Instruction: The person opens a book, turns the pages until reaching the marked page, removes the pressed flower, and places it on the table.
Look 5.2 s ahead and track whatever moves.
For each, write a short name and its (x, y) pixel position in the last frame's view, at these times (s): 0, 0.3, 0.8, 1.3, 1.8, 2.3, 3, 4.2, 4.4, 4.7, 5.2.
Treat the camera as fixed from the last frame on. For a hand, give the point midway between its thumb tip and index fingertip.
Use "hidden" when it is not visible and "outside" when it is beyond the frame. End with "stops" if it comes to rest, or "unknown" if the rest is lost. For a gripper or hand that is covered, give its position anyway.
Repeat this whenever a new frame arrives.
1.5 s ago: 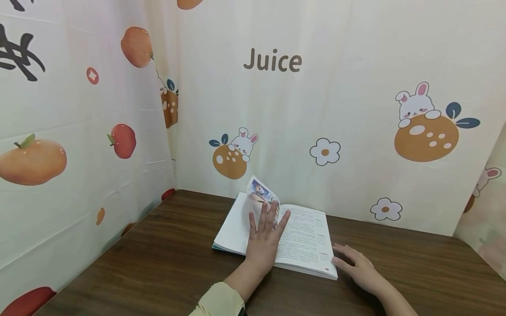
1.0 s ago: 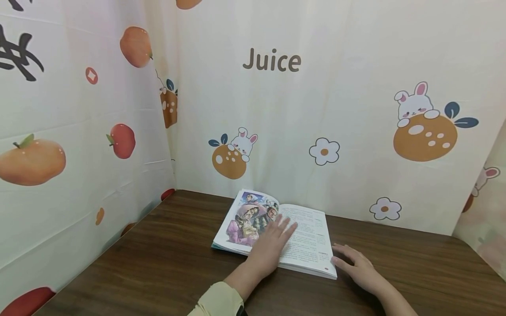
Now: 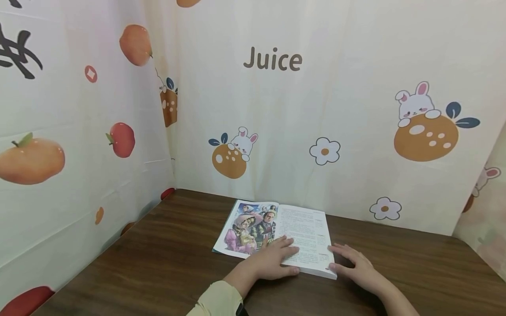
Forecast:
left hand: (301, 261) (301, 260) (301, 258) (296, 255) (300, 256) (304, 247) (288, 232) (281, 235) (279, 240) stops

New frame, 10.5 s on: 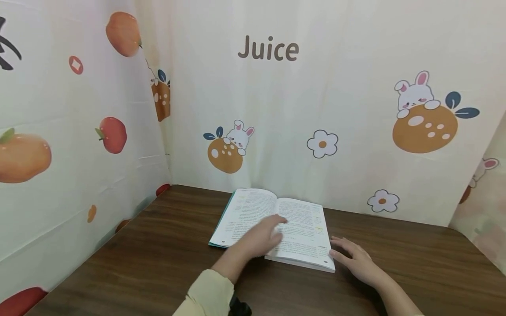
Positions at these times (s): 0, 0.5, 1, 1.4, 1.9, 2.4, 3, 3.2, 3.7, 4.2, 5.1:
left hand: (282, 229) (298, 252) (299, 255) unknown

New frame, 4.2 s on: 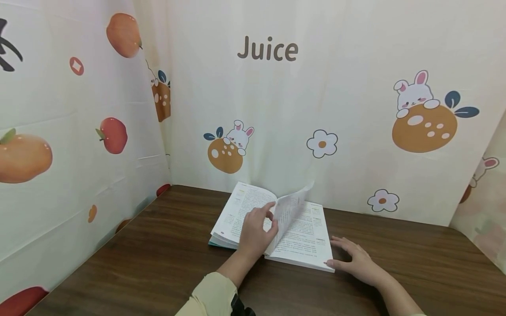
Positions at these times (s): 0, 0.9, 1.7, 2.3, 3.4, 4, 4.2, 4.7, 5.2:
left hand: (275, 213) (230, 215) (244, 230) (295, 254) (296, 248) (292, 248) (289, 245) (283, 232) (276, 221)
right hand: (329, 253) (329, 254) (328, 254) (328, 254) (327, 246) (328, 242) (331, 237) unknown

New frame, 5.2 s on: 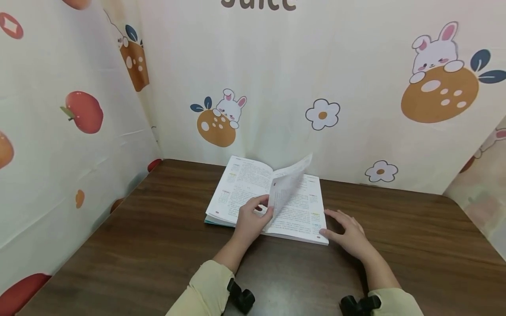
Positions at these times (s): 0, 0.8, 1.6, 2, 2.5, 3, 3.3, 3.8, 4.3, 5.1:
left hand: (273, 204) (243, 189) (220, 201) (213, 212) (216, 219) (288, 223) (292, 232) stops

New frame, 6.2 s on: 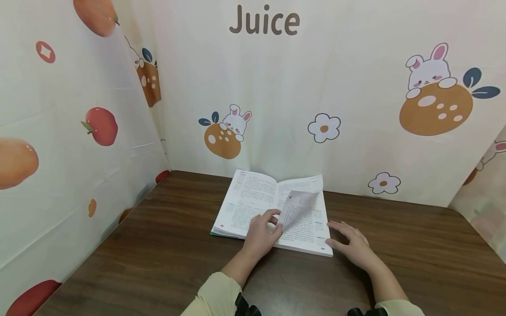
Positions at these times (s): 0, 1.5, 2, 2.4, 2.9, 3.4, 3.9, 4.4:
left hand: (281, 221) (229, 208) (219, 222) (220, 230) (248, 218) (294, 235) (298, 243) (298, 242)

